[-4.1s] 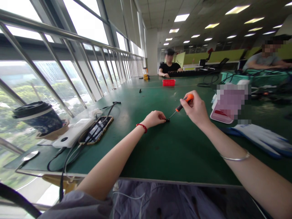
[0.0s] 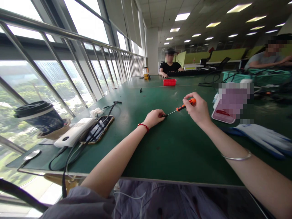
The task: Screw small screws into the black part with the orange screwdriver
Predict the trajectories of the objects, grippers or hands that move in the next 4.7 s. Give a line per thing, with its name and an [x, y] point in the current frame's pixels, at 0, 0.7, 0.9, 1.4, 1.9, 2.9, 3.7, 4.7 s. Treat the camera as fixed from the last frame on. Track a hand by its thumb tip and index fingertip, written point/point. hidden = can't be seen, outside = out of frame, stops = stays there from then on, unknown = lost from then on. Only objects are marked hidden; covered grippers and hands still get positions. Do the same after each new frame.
right hand: [184, 100]/[185, 101] [184, 103]/[184, 100] [185, 99]/[185, 105] [182, 103]/[182, 101] [182, 101]/[183, 105] [179, 104]/[181, 101] [179, 103]/[181, 102] [177, 107]/[178, 106]

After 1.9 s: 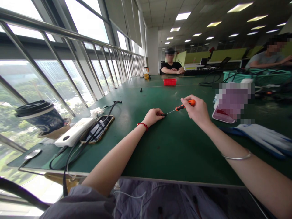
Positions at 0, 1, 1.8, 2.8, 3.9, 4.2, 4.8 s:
right hand: [182, 101]/[183, 105] [180, 104]/[182, 100] [179, 103]/[181, 102] [177, 106]/[178, 105] [177, 106]/[181, 99] [180, 105]/[180, 111] [178, 108]/[177, 112]

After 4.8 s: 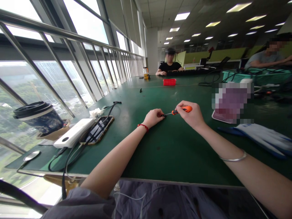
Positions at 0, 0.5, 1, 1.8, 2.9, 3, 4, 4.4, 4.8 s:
orange screwdriver: [179, 111] [180, 111] [177, 105] [179, 109] stops
right hand: [177, 108]/[177, 112] [178, 108]/[177, 113] [176, 107]/[179, 100] [179, 104]/[179, 104] [178, 105]/[178, 104] [178, 103]/[177, 108] [178, 106]/[178, 105] stops

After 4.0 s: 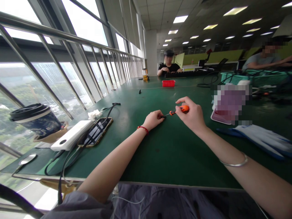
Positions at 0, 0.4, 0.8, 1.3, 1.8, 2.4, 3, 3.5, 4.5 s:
right hand: [177, 108]/[177, 106] [176, 107]/[177, 105] [175, 108]/[176, 106] [173, 111]/[175, 103] [172, 110]/[174, 107] [172, 111]/[173, 108] [171, 111]/[174, 103] [171, 110]/[173, 108] [177, 110]/[178, 115]

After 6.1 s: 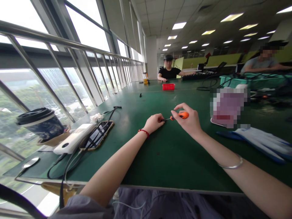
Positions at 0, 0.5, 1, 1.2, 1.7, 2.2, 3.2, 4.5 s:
right hand: [172, 112]/[175, 113] [174, 111]/[176, 112] [171, 114]/[173, 114] [173, 116]/[174, 108] [176, 110]/[176, 115] [171, 122]/[170, 119] [171, 124]/[169, 122] [168, 125]/[169, 122]

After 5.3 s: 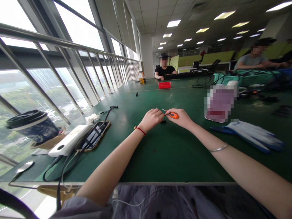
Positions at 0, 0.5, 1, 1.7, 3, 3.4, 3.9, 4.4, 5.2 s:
orange screwdriver: [172, 114] [172, 115] [172, 114] [178, 112] [177, 113] [177, 113] [177, 113] [182, 102] [176, 108]
small black part: [163, 122] [163, 121] [164, 120] [136, 111] [119, 116] [119, 116] [120, 116] [160, 119] [162, 119]
left hand: [164, 117]/[161, 118] [165, 118]/[165, 115] [163, 119]/[163, 118] [136, 113]/[135, 113] [118, 116]/[117, 115] [119, 116]/[117, 116] [120, 115]/[118, 116] [159, 120]/[158, 120] [162, 120]/[162, 120]
right hand: [168, 117]/[166, 117] [167, 117]/[167, 117] [167, 118]/[167, 116] [173, 114]/[173, 115] [173, 117]/[172, 116] [173, 117]/[172, 117] [171, 115]/[171, 116] [178, 103]/[180, 102] [173, 106]/[178, 108]

